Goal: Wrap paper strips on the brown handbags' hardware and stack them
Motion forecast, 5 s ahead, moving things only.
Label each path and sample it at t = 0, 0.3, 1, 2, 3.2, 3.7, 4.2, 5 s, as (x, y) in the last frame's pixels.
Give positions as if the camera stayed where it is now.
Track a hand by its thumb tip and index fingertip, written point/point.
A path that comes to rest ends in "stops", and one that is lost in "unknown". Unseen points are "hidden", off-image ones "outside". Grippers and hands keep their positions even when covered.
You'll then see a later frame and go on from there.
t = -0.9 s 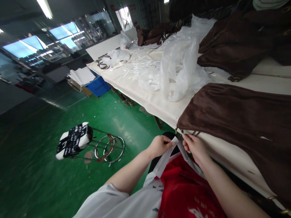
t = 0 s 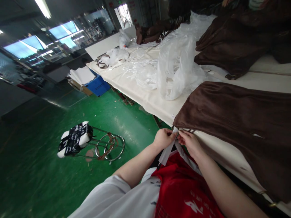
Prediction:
white paper strip: (168, 148) (168, 148) (175, 130) (158, 151) hidden (174, 129) (161, 152) (157, 151)
piece of clear tape: hidden hidden hidden hidden outside outside (233, 151) (174, 134)
left hand: (176, 133)/(175, 139) (175, 131)/(175, 136) (175, 138)/(176, 132) (174, 134)/(175, 139) unknown
right hand: (178, 131)/(178, 135) (177, 132)/(175, 133) (176, 131)/(175, 133) (175, 133)/(175, 134) outside outside (220, 155)/(214, 156) (174, 135)/(175, 141)

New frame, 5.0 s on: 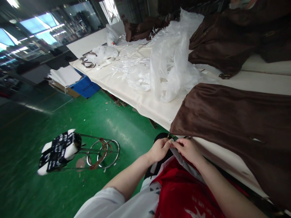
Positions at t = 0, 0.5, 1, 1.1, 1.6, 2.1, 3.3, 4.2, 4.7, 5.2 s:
brown handbag: (243, 122) (243, 122) (243, 122) (243, 122) (243, 122) (243, 122) (255, 135) (243, 125) (248, 124) (247, 124)
white paper strip: (156, 165) (161, 171) (176, 149) (177, 149) (176, 150) (165, 174) (215, 185) stops
left hand: (172, 141)/(172, 148) (175, 145)/(174, 149) (175, 146)/(177, 151) (173, 148)/(174, 147) (171, 149)/(172, 144) (174, 142)/(172, 146) (177, 128)/(174, 128) (259, 142)/(277, 121) (255, 145)/(278, 125) (246, 146)/(257, 119)
right hand: (172, 142)/(174, 148) (173, 145)/(172, 148) (175, 144)/(177, 148) (178, 142)/(178, 149) (175, 146)/(176, 152) (175, 146)/(174, 150) (211, 159)/(210, 164) (273, 150)/(270, 145) (275, 150)/(271, 145) (259, 145)/(253, 146)

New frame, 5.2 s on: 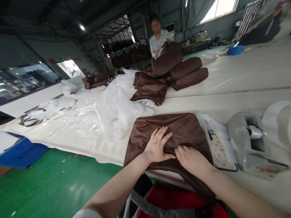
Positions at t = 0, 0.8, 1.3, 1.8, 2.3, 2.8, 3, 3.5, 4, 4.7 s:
brown handbag: (167, 140) (166, 146) (165, 149) (91, 122) (150, 133) (153, 141) (154, 140) (150, 142) (137, 159) (145, 150)
white paper strip: hidden hidden hidden hidden hidden (212, 155) (209, 153) (174, 165) outside (117, 199)
left hand: (175, 159)/(172, 134) (137, 147)/(130, 136) (128, 155)/(130, 151) (52, 92)/(72, 85) (188, 150)/(188, 131) (117, 161)/(109, 157) (123, 171)/(120, 171) (117, 161)/(121, 156) outside/(151, 213) (126, 184)/(125, 188)
right hand: (181, 154)/(179, 156) (202, 167)/(198, 162) (219, 179)/(215, 174) (190, 184)/(187, 173) (191, 152)/(185, 148) (220, 162)/(216, 153) (217, 168)/(212, 155) (180, 180)/(171, 178) outside (151, 161)/(156, 165)

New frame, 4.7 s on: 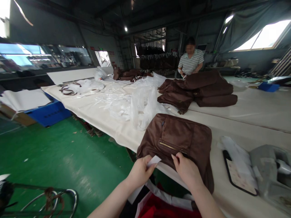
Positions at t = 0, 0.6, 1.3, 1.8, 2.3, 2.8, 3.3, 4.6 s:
white paper strip: (146, 173) (151, 155) (147, 182) (144, 193) (151, 194) (157, 185) (158, 181) (167, 175)
left hand: (155, 164)/(153, 168) (163, 146)/(160, 147) (160, 173)/(152, 177) (155, 192)/(153, 195) (161, 194)/(154, 197) (169, 184)/(161, 189) (176, 168)/(172, 178) (183, 160)/(179, 165)
right hand: (175, 156)/(177, 161) (193, 162)/(191, 165) (177, 187)/(178, 186) (175, 176)/(176, 174) (167, 177)/(167, 177) (176, 167)/(172, 170) (189, 168)/(187, 162) (185, 160)/(183, 164)

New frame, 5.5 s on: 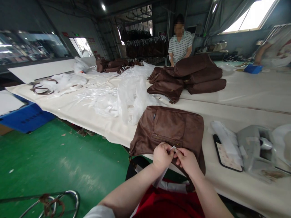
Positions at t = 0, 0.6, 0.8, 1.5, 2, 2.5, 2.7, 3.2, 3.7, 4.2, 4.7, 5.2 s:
white paper strip: (163, 173) (174, 150) (175, 150) (173, 150) (161, 172) (162, 168) (161, 168) (162, 180) (159, 178) (162, 179) (165, 182) (175, 153)
piece of clear tape: hidden hidden hidden hidden hidden (270, 160) (278, 173) (267, 180) (176, 153) hidden hidden hidden
left hand: (171, 150)/(172, 153) (173, 157)/(174, 152) (175, 158)/(175, 151) (172, 152)/(172, 152) (169, 149)/(172, 153) (171, 148)/(172, 153) (170, 148)/(172, 153) (176, 154)/(175, 159) (172, 157)/(176, 161) (176, 156)/(174, 161) (176, 156)/(175, 162) (171, 159)/(172, 154)
right hand: (175, 150)/(173, 152) (176, 150)/(173, 153) (175, 150)/(174, 155) (177, 151)/(173, 154) (207, 156)/(202, 154) (282, 165)/(276, 165) (282, 176)/(279, 177) (266, 181)/(263, 181) (175, 154)/(177, 159) (177, 158)/(176, 160) (174, 156)/(176, 160) (177, 150)/(176, 160)

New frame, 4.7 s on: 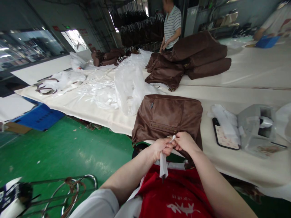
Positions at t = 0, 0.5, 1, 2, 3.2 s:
white paper strip: (164, 162) (173, 137) (172, 137) (160, 163) (205, 155)
left hand: (174, 139)/(173, 145) (169, 143)/(171, 138) (166, 144)/(169, 135) (170, 138)/(171, 144) (130, 138)/(132, 141)
right hand: (172, 140)/(174, 143) (174, 135)/(174, 143) (175, 136)/(176, 143) (172, 140)/(172, 144) (196, 146)/(193, 143)

